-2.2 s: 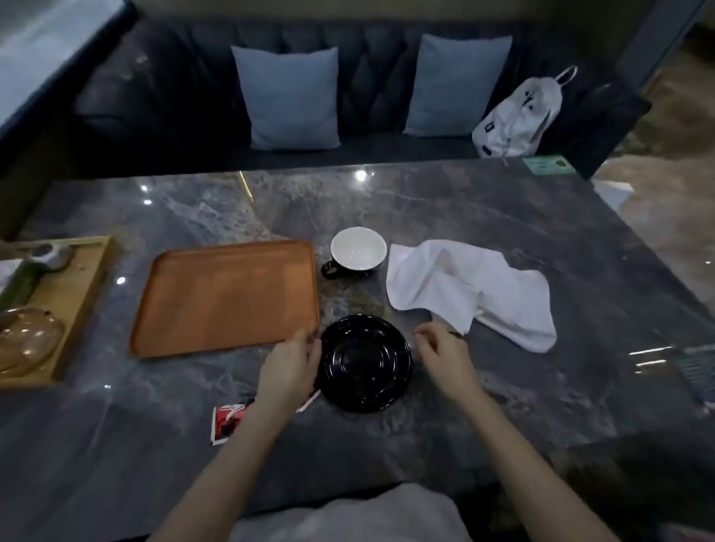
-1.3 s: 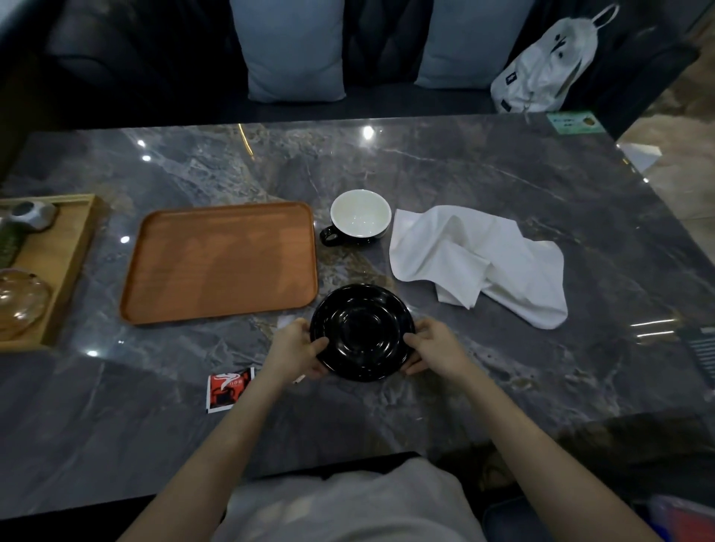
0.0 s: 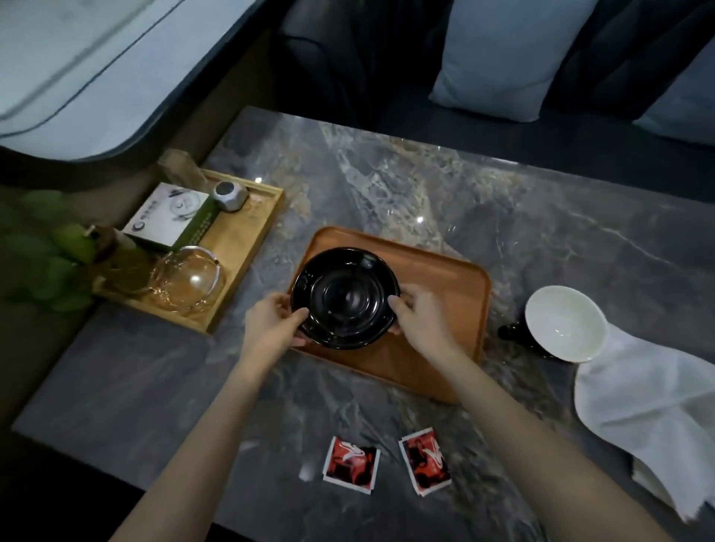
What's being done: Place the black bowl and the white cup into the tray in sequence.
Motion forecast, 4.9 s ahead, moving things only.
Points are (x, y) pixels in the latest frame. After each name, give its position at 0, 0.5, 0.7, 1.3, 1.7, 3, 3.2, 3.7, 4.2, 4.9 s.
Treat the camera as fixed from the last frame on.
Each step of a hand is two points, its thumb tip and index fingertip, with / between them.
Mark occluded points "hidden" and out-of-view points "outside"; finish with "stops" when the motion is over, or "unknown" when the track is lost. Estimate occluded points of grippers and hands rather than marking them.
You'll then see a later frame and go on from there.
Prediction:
black cup with white interior: (562, 325) (562, 325) (562, 325) (562, 325) (562, 325) (515, 288) (452, 267) (343, 273) (338, 277) (337, 282)
left hand: (304, 309)/(294, 299) (301, 299)/(294, 292) (302, 298)/(292, 290) (365, 269)/(356, 277) (478, 316)/(467, 321) (463, 301)/(455, 290) (400, 288)/(394, 273) (302, 303)/(299, 292) (302, 309)/(298, 299) (310, 284)/(302, 275)
right hand: (391, 295)/(389, 287) (385, 289)/(381, 282) (383, 288)/(382, 282) (417, 290)/(412, 293) (600, 294)/(586, 301) (567, 283)/(551, 291) (499, 257)/(483, 260) (379, 255)/(370, 262) (372, 257)/(366, 262) (386, 266)/(382, 271)

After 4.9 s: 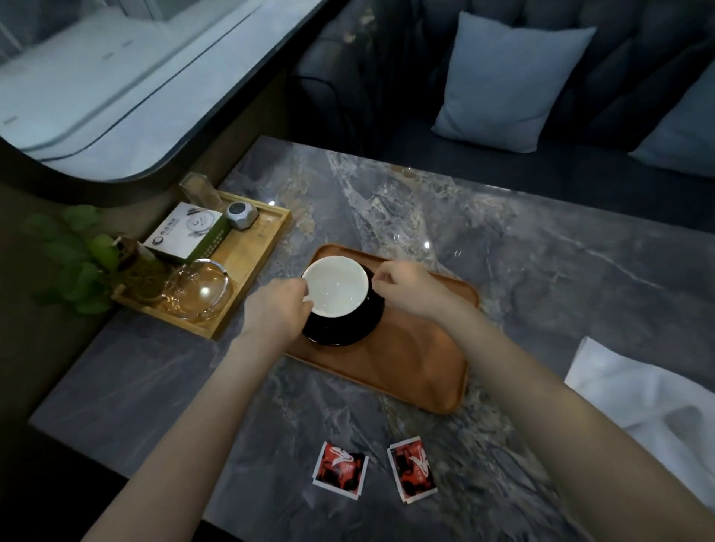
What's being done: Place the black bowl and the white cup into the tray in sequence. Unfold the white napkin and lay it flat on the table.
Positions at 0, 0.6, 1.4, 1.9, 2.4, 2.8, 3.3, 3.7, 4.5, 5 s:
white cloth napkin: (659, 422) (659, 422) (606, 420) (606, 413) (548, 349) (546, 335) (513, 315) (518, 306) (549, 375) (502, 414)
left hand: (308, 294)/(302, 287) (484, 325)/(475, 301) (619, 473)/(621, 470) (699, 399)/(713, 415) (643, 323)/(634, 328) outside outside outside (691, 331)/(711, 334) (553, 313)/(532, 314)
right hand: (377, 280)/(374, 285) (620, 356)/(612, 347) (700, 511)/(696, 467) outside outside outside outside outside outside outside

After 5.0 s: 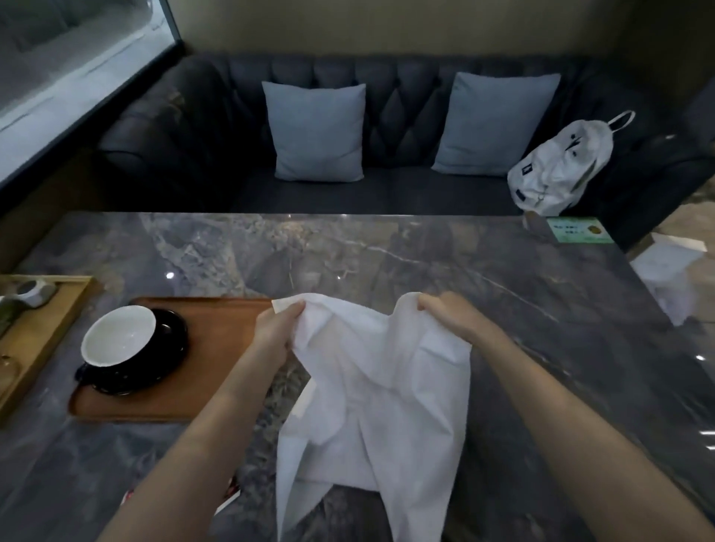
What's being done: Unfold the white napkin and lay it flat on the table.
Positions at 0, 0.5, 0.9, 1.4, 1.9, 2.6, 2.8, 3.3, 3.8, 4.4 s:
white cloth napkin: (378, 408) (390, 388) (389, 378) (392, 376) (384, 376) (386, 377) (386, 379) (391, 384) stops
left hand: (303, 303)/(299, 309) (302, 281)/(296, 279) (348, 302)/(338, 296) (362, 328)/(345, 304) (343, 338)/(339, 319) (345, 384)/(335, 364) (354, 394)/(339, 358) (324, 510)/(336, 475) outside (352, 491)/(345, 461)
right hand: (416, 298)/(422, 322) (436, 282)/(439, 282) (419, 301)/(425, 289) (401, 320)/(422, 302) (408, 318)/(424, 295) (417, 373)/(433, 358) (418, 378)/(435, 349) (395, 433)/(411, 392) (394, 433)/(411, 392) (406, 436)/(412, 399)

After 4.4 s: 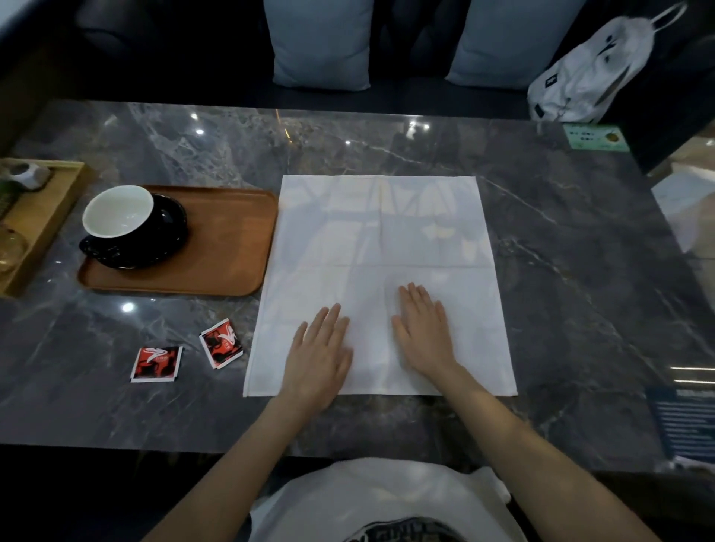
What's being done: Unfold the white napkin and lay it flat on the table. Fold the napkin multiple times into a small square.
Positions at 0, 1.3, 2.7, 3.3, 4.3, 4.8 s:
white cloth napkin: (381, 268) (381, 268) (386, 263) (387, 300) (381, 328) (385, 329)
left hand: (345, 351)/(339, 332) (382, 283)/(365, 265) (385, 266)/(373, 258) (348, 257)/(349, 248) (275, 340)/(290, 331) (287, 378)/(304, 363)
right hand: (397, 312)/(405, 283) (424, 256)/(420, 247) (393, 173)/(386, 173) (407, 250)/(397, 250) (493, 335)/(482, 330) (506, 388)/(494, 376)

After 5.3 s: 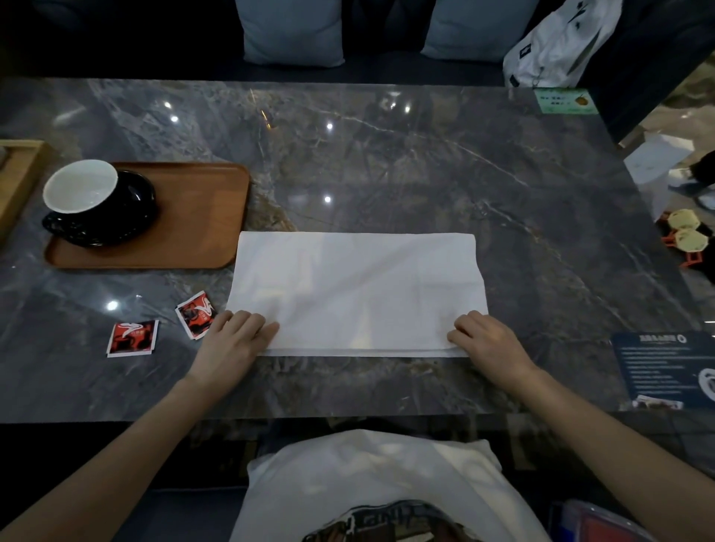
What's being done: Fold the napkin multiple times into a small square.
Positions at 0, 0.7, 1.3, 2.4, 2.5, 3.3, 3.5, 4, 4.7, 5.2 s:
left hand: (253, 339)/(271, 320) (254, 343)/(254, 341) (240, 351)/(245, 349) (325, 290)/(324, 272) (336, 282)/(329, 252) (292, 279)/(281, 253) (297, 286)/(280, 261) (301, 281)/(282, 257) (275, 315)/(248, 292) (312, 308)/(305, 302)
right hand: (478, 349)/(463, 343) (464, 339)/(458, 350) (464, 358)/(455, 359) (367, 277)/(367, 256) (346, 279)/(353, 251) (340, 274)/(350, 252) (329, 278)/(341, 250) (417, 273)/(437, 246) (356, 316)/(355, 287) (418, 269)/(410, 269)

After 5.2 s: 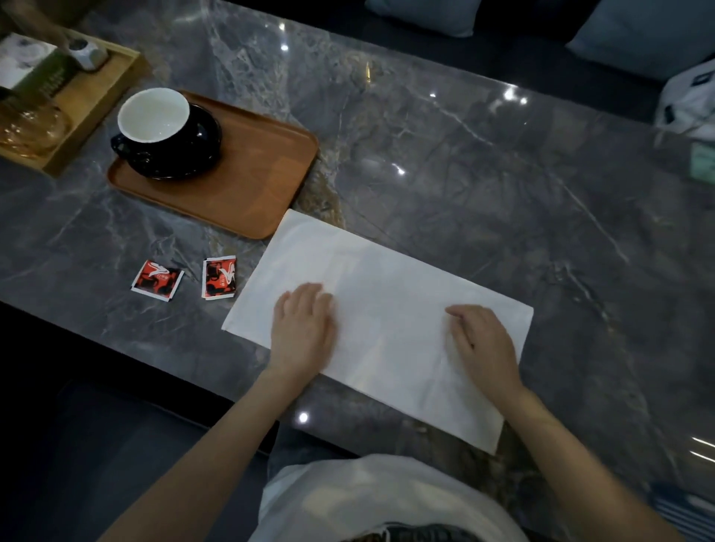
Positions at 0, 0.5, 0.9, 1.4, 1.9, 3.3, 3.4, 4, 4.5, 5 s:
white cloth napkin: (378, 324) (378, 324) (378, 320) (377, 320) (367, 315) (322, 295) stops
left hand: (327, 318)/(324, 306) (485, 410)/(515, 404) (481, 426)/(501, 432) (492, 435)/(504, 428) (458, 407)/(474, 404) (234, 314)/(235, 306) (233, 312)/(231, 304) (299, 290)/(293, 261) stops
right hand: (455, 319)/(447, 312) (523, 311)/(528, 296) (518, 314)/(521, 304) (514, 308)/(512, 296) (495, 263)/(480, 258) (294, 208)/(299, 209) (298, 212)/(302, 203) (319, 274)/(338, 249) (317, 292)/(345, 271) (355, 317)/(367, 295)

